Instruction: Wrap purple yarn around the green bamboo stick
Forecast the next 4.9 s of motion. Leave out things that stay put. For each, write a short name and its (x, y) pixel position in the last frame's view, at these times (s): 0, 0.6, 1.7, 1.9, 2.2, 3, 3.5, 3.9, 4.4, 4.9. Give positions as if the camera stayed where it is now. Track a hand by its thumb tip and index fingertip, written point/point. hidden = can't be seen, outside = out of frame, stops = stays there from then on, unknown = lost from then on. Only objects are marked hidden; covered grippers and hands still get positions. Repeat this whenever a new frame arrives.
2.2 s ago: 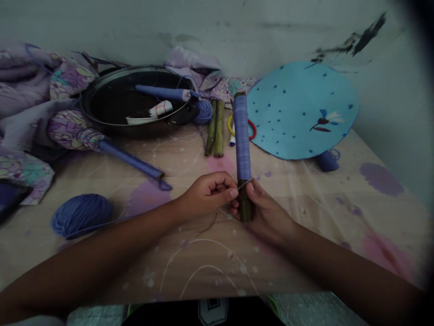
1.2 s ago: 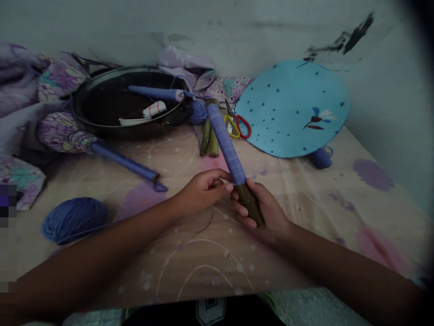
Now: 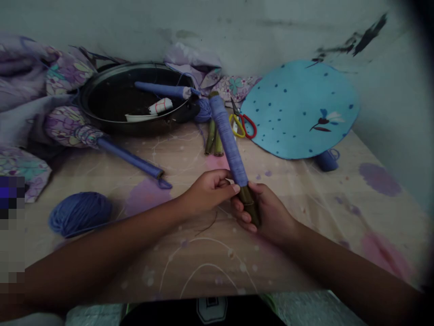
bamboo stick wrapped in purple yarn: (234, 159) (234, 149) (236, 147) (238, 143) (230, 144) (231, 145) (223, 138) (243, 128) (237, 127) (229, 137)
left hand: (244, 189)/(243, 185) (246, 185)/(242, 181) (242, 183)/(232, 181) (247, 186)/(240, 180) (247, 186)/(238, 180) (249, 193)/(243, 191) (248, 190)/(239, 184) (249, 190)/(246, 185) (249, 191)/(245, 189) (247, 188)/(239, 184)
right hand: (247, 184)/(239, 197) (250, 178)/(236, 193) (251, 181)/(242, 187) (251, 181)/(239, 190) (250, 184)/(238, 186) (252, 176)/(240, 198) (255, 179)/(239, 188) (249, 179)/(239, 197) (254, 180)/(240, 198) (257, 176)/(237, 189)

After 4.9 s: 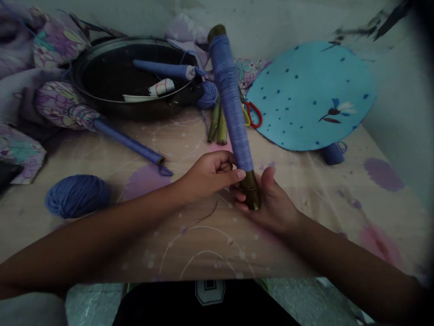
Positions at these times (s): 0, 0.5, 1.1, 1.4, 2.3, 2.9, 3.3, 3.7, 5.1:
bamboo stick wrapped in purple yarn: (235, 121) (253, 104) (252, 107) (243, 119) (250, 119) (245, 122) (247, 118) (245, 128) (314, 132)
left hand: (251, 176)/(242, 172) (251, 176)/(249, 173) (249, 175)/(247, 174) (250, 180)/(249, 179) (251, 180)/(250, 184) (246, 172)/(243, 174) (257, 180)/(247, 178) (253, 182)/(246, 180) unknown
right hand: (262, 164)/(240, 177) (254, 167)/(242, 183) (245, 172)/(245, 183) (244, 180)/(247, 188) (260, 183)/(255, 196) (252, 175)/(242, 180) (251, 170)/(239, 188) (257, 174)/(242, 187) (317, 139)/(314, 151)

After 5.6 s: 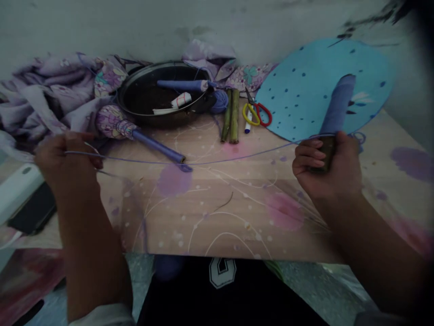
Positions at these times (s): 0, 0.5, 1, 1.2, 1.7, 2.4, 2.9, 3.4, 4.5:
bamboo stick wrapped in purple yarn: (334, 121) (308, 133) (304, 133) (302, 134) (296, 128) (297, 112) (298, 109) (295, 114) (253, 127)
left hand: (65, 132)/(88, 133) (133, 182)/(131, 173) (149, 178)/(147, 171) (151, 179)/(149, 171) (155, 180)/(152, 172) (156, 178)/(154, 172) (161, 190)/(160, 190) (177, 308)/(187, 303) (159, 151)/(166, 156)
right hand: (339, 132)/(329, 140) (315, 139)/(310, 145) (309, 140)/(304, 146) (307, 141)/(303, 146) (302, 136)/(299, 147) (301, 129)/(296, 150) (298, 132)/(295, 154) (298, 132)/(289, 158) (265, 168)/(260, 180)

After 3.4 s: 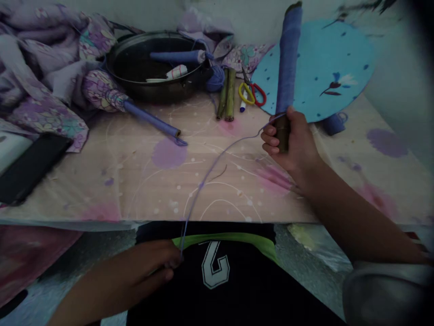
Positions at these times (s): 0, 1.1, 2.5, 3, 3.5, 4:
bamboo stick wrapped in purple yarn: (287, 78) (247, 90) (232, 105) (249, 75) (227, 105) (217, 89)
left hand: (171, 265)/(181, 262) (152, 111)/(160, 121) (231, 151)/(227, 155) (236, 150)/(234, 157) (246, 149)/(230, 153) (244, 157)/(237, 150)
right hand: (289, 98)/(280, 125) (258, 131)/(252, 146) (242, 144)/(232, 158) (246, 142)/(242, 141) (246, 143)/(243, 147) (244, 155)/(236, 156)

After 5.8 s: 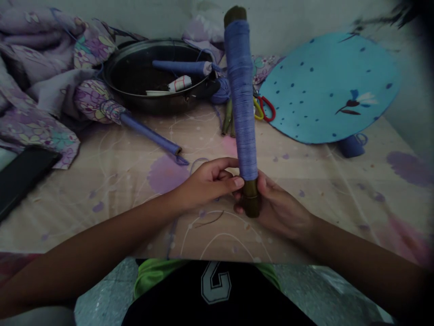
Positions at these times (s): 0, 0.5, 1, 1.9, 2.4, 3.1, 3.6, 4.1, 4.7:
bamboo stick wrapped in purple yarn: (243, 115) (226, 139) (237, 133) (225, 132) (226, 137) (224, 133) (226, 123) (226, 129) (225, 120)
left hand: (249, 185)/(251, 169) (253, 188)/(241, 178) (250, 182)/(247, 183) (252, 186)/(241, 179) (246, 180)/(242, 179) (249, 185)/(241, 176) stops
right hand: (259, 178)/(246, 178) (258, 182)/(243, 183) (250, 177)/(243, 187) (263, 180)/(245, 184) (258, 170)/(241, 186) (255, 177)/(242, 186) (252, 177)/(239, 190) (250, 179)/(239, 185) (251, 176)/(240, 187)

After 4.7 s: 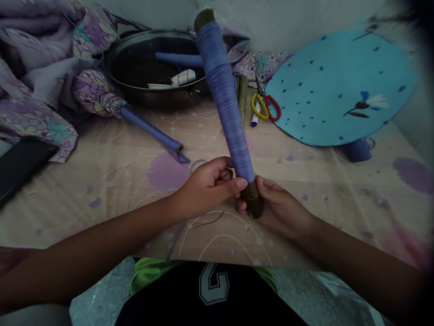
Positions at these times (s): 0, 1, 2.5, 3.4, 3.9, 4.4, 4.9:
bamboo stick wrapped in purple yarn: (231, 118) (233, 125) (211, 143) (224, 126) (232, 125) (230, 131) (230, 140)
left hand: (255, 185)/(245, 177) (252, 180)/(244, 175) (254, 204)/(249, 206) (252, 206)/(243, 210) (251, 188)/(243, 192) (250, 191)/(248, 193) (263, 193)/(254, 184)
right hand: (255, 178)/(243, 188) (257, 179)/(241, 188) (233, 207)/(250, 188) (255, 183)/(267, 171) (265, 182)/(260, 175) (264, 180)/(257, 185) (259, 176)/(262, 182)

